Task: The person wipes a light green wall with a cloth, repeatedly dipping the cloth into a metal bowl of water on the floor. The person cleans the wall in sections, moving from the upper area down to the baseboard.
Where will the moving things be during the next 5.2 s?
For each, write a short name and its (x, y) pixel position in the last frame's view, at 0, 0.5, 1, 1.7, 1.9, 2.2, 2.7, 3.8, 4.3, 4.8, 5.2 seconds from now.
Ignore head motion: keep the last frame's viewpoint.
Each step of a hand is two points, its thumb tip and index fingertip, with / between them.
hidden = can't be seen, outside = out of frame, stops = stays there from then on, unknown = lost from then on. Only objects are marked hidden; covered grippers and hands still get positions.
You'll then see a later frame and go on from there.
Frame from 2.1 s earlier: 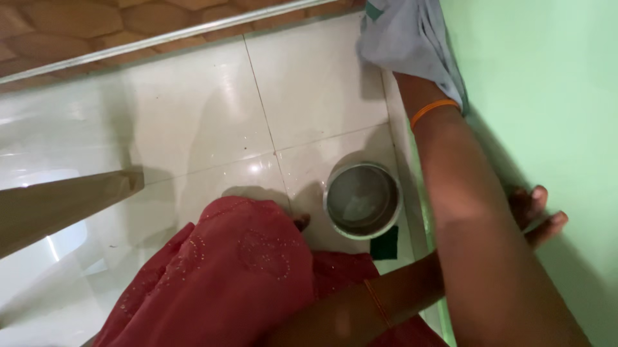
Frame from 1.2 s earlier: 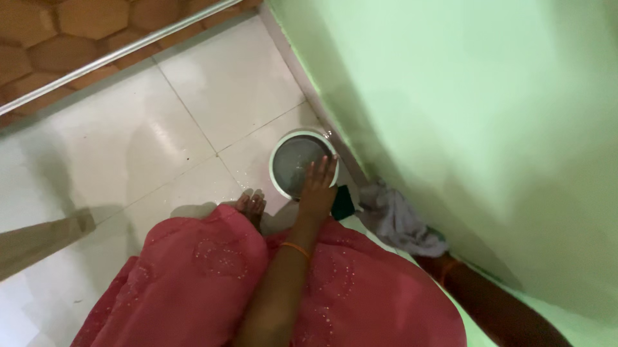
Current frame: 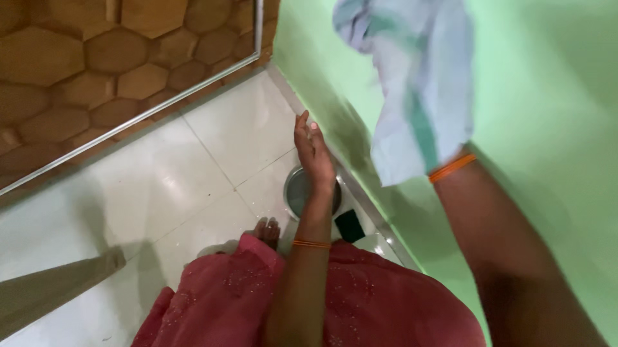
pale blue cloth with green stripe: (417, 82) (394, 131) outside (365, 128) (417, 22) (484, 8) (476, 57) outside outside outside (498, 70)
left hand: (313, 125)/(305, 114) (325, 122)/(319, 107) (405, 131)/(404, 101) (348, 117)/(346, 95) outside (538, 14)/outside (476, 56)/(540, 6) outside unknown
right hand: (386, 78)/(400, 57) (380, 111)/(395, 85) outside (452, 196)/(459, 167) (432, 208)/(436, 185) (394, 206)/(397, 184) (418, 214)/(424, 196) (358, 198)/(359, 188) (365, 215)/(364, 202) (378, 207)/(376, 196) (380, 197)/(378, 187)

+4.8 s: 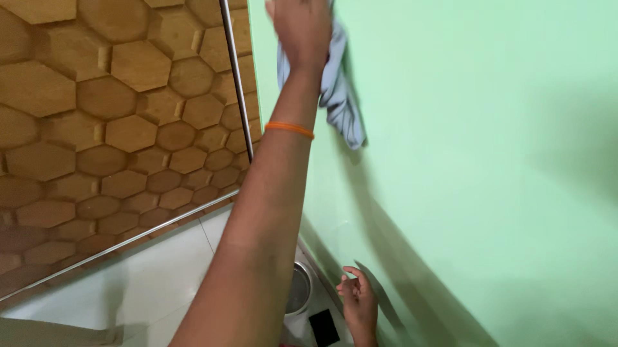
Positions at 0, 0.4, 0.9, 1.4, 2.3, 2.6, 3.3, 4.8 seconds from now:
pale blue cloth with green stripe: (414, 126) (368, 161) (379, 97) (374, 230) outside outside (443, 160) (357, 135)
right hand: (343, 276)/(344, 269) (346, 268)/(346, 261) (352, 264)/(365, 250) (378, 279)/(400, 261) outside outside (454, 214)/(480, 178) (376, 189)/(376, 168)

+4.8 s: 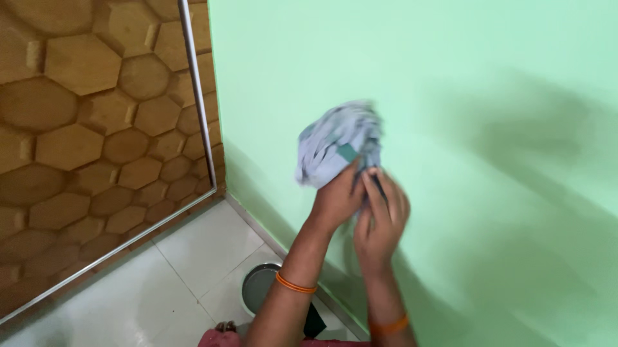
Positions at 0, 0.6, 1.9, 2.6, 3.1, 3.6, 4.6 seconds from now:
pale blue cloth with green stripe: (340, 145) (355, 187) (386, 166) (417, 170) (339, 192) (348, 171) (429, 182)
left hand: (368, 170)/(364, 143) (348, 174)/(323, 162) (362, 190)/(370, 157) (400, 202)/(417, 158) (338, 205)/(319, 173) (354, 171)/(336, 137) (441, 215)/(429, 173)
right hand: (368, 201)/(367, 180) (385, 221)/(394, 204) (369, 234)/(381, 198) (404, 244)/(425, 211) (339, 258)/(353, 218) (339, 266)/(358, 222) (393, 260)/(426, 234)

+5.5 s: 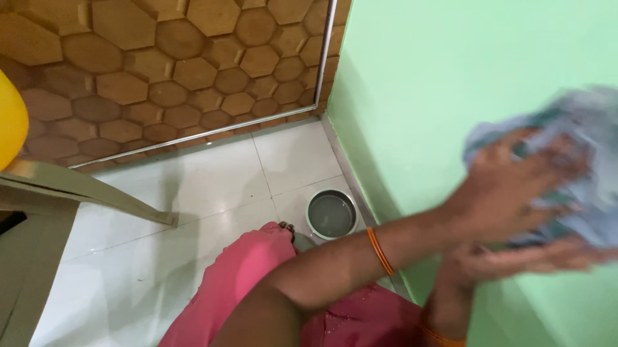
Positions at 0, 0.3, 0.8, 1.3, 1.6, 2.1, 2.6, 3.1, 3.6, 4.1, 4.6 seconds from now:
pale blue cloth with green stripe: (555, 169) (578, 197) (489, 172) (470, 120) (469, 85) (406, 115) (489, 137) (469, 108) (478, 94) (414, 100) (529, 113)
left hand: (568, 216)/(579, 166) (617, 331)/outside (462, 193)/(475, 163) (499, 159)/(479, 98) (485, 94)/(476, 60) (406, 105)/(404, 107) (482, 121)/(467, 139) (467, 108)/(449, 115) (493, 91)/(461, 96) (426, 96)/(415, 95) (547, 133)/(534, 70)
right hand: (475, 224)/(564, 233) (504, 239)/(572, 234) (457, 201)/(498, 200) (444, 193)/(462, 167) (436, 197)/(444, 175) (414, 188)/(437, 161) (464, 194)/(509, 189) (464, 196)/(475, 180) (463, 198)/(460, 185) (454, 196)/(447, 187) (445, 199)/(440, 190)

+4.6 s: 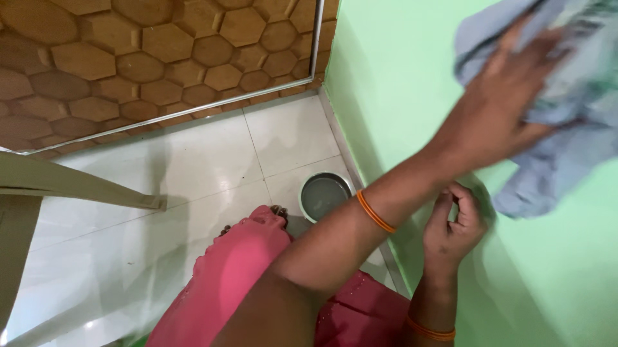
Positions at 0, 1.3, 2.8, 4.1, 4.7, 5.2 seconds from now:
pale blue cloth with green stripe: (550, 96) (448, 139) (497, 60) (449, 136) (507, 106) (440, 59)
left hand: (570, 119)/(561, 45) (469, 147)/(441, 160) (499, 75)/(495, 41) (458, 146)/(429, 121) (517, 133)/(495, 104) (445, 62)/(419, 28)
right hand: (448, 191)/(444, 181) (457, 182)/(480, 173) (433, 179)/(468, 166) (433, 179)/(472, 149) (456, 182)/(503, 170) (430, 184)/(432, 169)

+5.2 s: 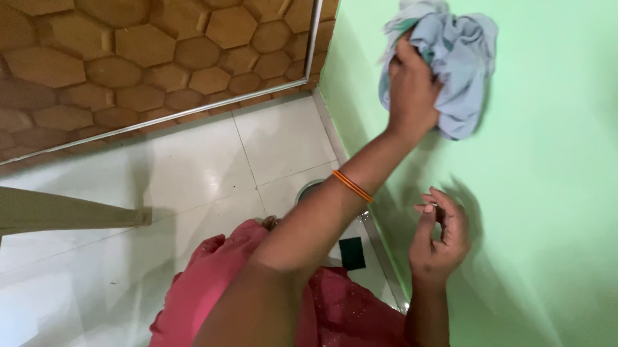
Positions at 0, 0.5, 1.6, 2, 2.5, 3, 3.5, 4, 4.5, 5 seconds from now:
pale blue cloth with green stripe: (442, 67) (548, 103) (513, 103) (463, 121) (534, 168) (446, 112) (427, 76) (485, 105) (555, 212) (446, 112)
left hand: (447, 70)/(420, 32) (601, 102)/outside (509, 147)/(507, 104) (467, 143)/(469, 104) (540, 209)/(549, 196) (451, 148)/(454, 105) (430, 83)/(403, 37) (489, 131)/(493, 81) (581, 256)/(615, 247) (452, 127)/(437, 93)
right hand: (432, 205)/(433, 189) (413, 211)/(418, 197) (424, 208)/(452, 187) (449, 211)/(502, 199) (462, 220)/(491, 212) (415, 203)/(438, 183) (410, 204)/(453, 176) (397, 216)/(400, 195) (390, 207)/(394, 190) (415, 206)/(443, 192)

